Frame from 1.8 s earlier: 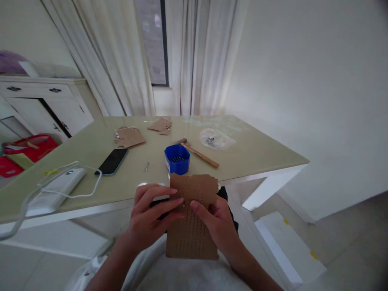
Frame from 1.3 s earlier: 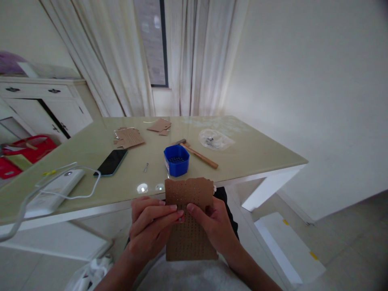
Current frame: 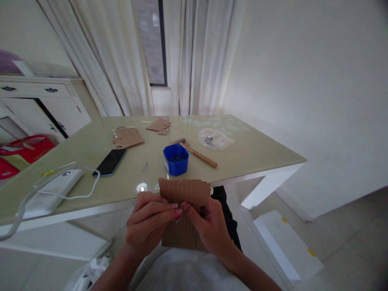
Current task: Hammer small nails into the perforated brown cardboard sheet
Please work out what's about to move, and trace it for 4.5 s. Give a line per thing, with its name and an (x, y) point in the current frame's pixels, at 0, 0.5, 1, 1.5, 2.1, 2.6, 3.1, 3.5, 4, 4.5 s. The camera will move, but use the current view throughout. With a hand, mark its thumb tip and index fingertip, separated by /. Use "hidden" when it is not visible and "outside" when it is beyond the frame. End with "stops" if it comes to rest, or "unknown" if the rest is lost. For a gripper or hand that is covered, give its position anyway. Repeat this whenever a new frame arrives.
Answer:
perforated brown cardboard sheet: (186, 214) (190, 205) (197, 206) (195, 210) (190, 229) (186, 231) (185, 224) (189, 218) stops
small steel nail: (181, 212) (182, 252) (145, 165) (147, 169) hidden hidden hidden hidden hidden hidden
small steel nail: hidden hidden hidden hidden (188, 205) (183, 212) (184, 209) (186, 207) (186, 211) (187, 207)
left hand: (174, 210)/(180, 212) (182, 239)/(185, 243) (144, 162)/(144, 164) (146, 163)/(144, 165) (182, 205)/(183, 213) (175, 206)/(171, 223) (177, 201)/(175, 216) (180, 213)/(181, 203) (178, 207)/(184, 209) (180, 206)/(186, 204)
right hand: (182, 203)/(183, 206) (188, 194)/(189, 200) (199, 192)/(198, 194) (196, 196)/(195, 196) (196, 204)/(192, 197) (192, 206)/(187, 198) (192, 203)/(188, 196) (193, 201)/(191, 193) (188, 202)/(187, 194) (189, 202)/(187, 193)

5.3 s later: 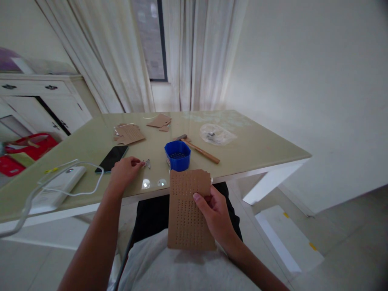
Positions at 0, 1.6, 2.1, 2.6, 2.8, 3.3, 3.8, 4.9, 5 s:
perforated brown cardboard sheet: (190, 209) (179, 228) (174, 233) (184, 214) (188, 205) (184, 209) (195, 194) (205, 179) (203, 170)
small steel nail: hidden (187, 208) (184, 218) (191, 201) (192, 197) (189, 210) hidden (146, 155) (146, 155)
right hand: (194, 193)/(193, 191) (189, 211)/(187, 218) (185, 219)/(182, 228) (191, 203)/(190, 216) (194, 201)/(193, 214) (189, 215)/(189, 224) (197, 192)/(203, 205) (210, 173)/(212, 181) (207, 165)/(209, 171)

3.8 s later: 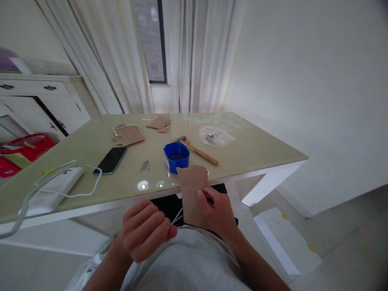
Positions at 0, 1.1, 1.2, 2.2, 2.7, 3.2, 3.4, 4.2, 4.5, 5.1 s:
perforated brown cardboard sheet: (193, 196) (204, 180) (202, 171) (183, 162) stops
left hand: (176, 216)/(168, 225) (147, 154)/(144, 151) (147, 155)/(143, 152) (146, 161)/(141, 171) (148, 159)/(141, 169) (157, 154)/(161, 168) (157, 151)/(157, 166) (156, 155)/(151, 160) (137, 148)/(132, 151) (150, 164)/(150, 171)
right hand: (195, 193)/(201, 206) (209, 174)/(210, 182) (206, 166)/(208, 173) (184, 150)/(187, 147) (186, 149)/(188, 150) (185, 151)/(189, 151) (187, 149)/(189, 151) (191, 157)/(192, 152) stops

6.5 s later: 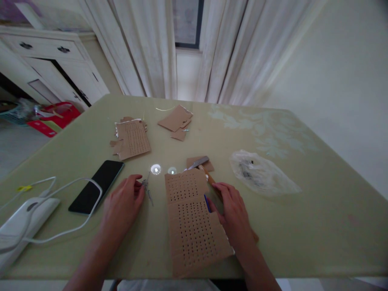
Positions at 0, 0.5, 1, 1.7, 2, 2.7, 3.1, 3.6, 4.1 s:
perforated brown cardboard sheet: (194, 220) (193, 221) (191, 216) (191, 200) stops
small steel nail: hidden (156, 196) (161, 194) (166, 172) (168, 185) (165, 196) (164, 198) (164, 198) (168, 194)
left hand: (142, 186)/(142, 179) (142, 185)/(143, 183) (158, 202)/(160, 202) (160, 168)/(159, 171) (161, 180)/(164, 183) (162, 188)/(168, 187) stops
right hand: (210, 196)/(212, 186) (223, 215)/(215, 207) (206, 238)/(199, 209) (210, 187)/(214, 184) (211, 190)/(209, 181) (210, 191)/(210, 183) (210, 190)/(209, 183) (210, 190)/(210, 183) (212, 187)/(211, 186)

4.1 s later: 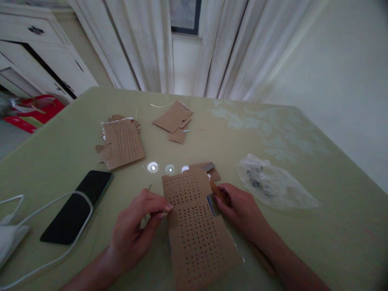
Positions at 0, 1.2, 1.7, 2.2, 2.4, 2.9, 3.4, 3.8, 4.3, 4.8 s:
wooden-handled hammer: (229, 212) (238, 222) (232, 225) (236, 224) (238, 224) (222, 220) (225, 218) (239, 204) (241, 204) (238, 207)
small steel nail: (167, 211) (174, 201) (174, 202) hidden hidden hidden hidden hidden hidden hidden
left hand: (162, 210)/(169, 211) (168, 202)/(173, 206) (168, 202)/(173, 206) (169, 203)/(173, 204) (176, 208)/(176, 196) (176, 208)/(177, 190) (170, 203)/(170, 182) (163, 207)/(159, 207) (161, 201)/(159, 204) (160, 190)/(161, 188)
right hand: (217, 197)/(216, 195) (229, 208)/(218, 205) (224, 212)/(212, 208) (229, 212)/(217, 204) (230, 215)/(216, 203) (221, 213)/(211, 212) (219, 211)/(210, 211) (232, 197)/(220, 195) (232, 193)/(218, 187) (229, 196)/(218, 194)

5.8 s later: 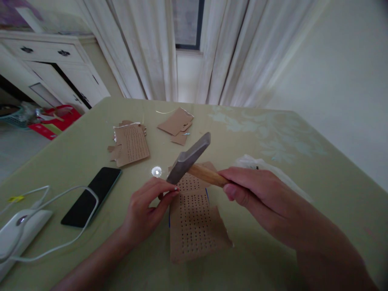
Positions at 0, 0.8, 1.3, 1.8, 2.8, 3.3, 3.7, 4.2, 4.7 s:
wooden-handled hammer: (226, 184) (219, 195) (219, 194) (219, 192) (224, 181) (227, 181) (227, 181) (225, 182) (225, 183)
small steel nail: hidden hidden hidden hidden (160, 181) (172, 176) (176, 185) (178, 188) (179, 188)
left hand: (173, 190)/(177, 193) (173, 193)/(176, 195) (175, 198)/(176, 184) (179, 204)/(177, 180) (158, 183)/(155, 186) (167, 176)/(167, 176) (175, 186)/(178, 186) (176, 190)/(180, 190) (177, 190)/(180, 190)
right hand: (221, 186)/(213, 190) (219, 199)/(210, 199) (217, 199)/(209, 199) (215, 195)/(208, 198) (221, 183)/(213, 184) (224, 182)/(217, 186) (225, 182)/(218, 185) (223, 183)/(216, 187) (222, 184)/(217, 189)

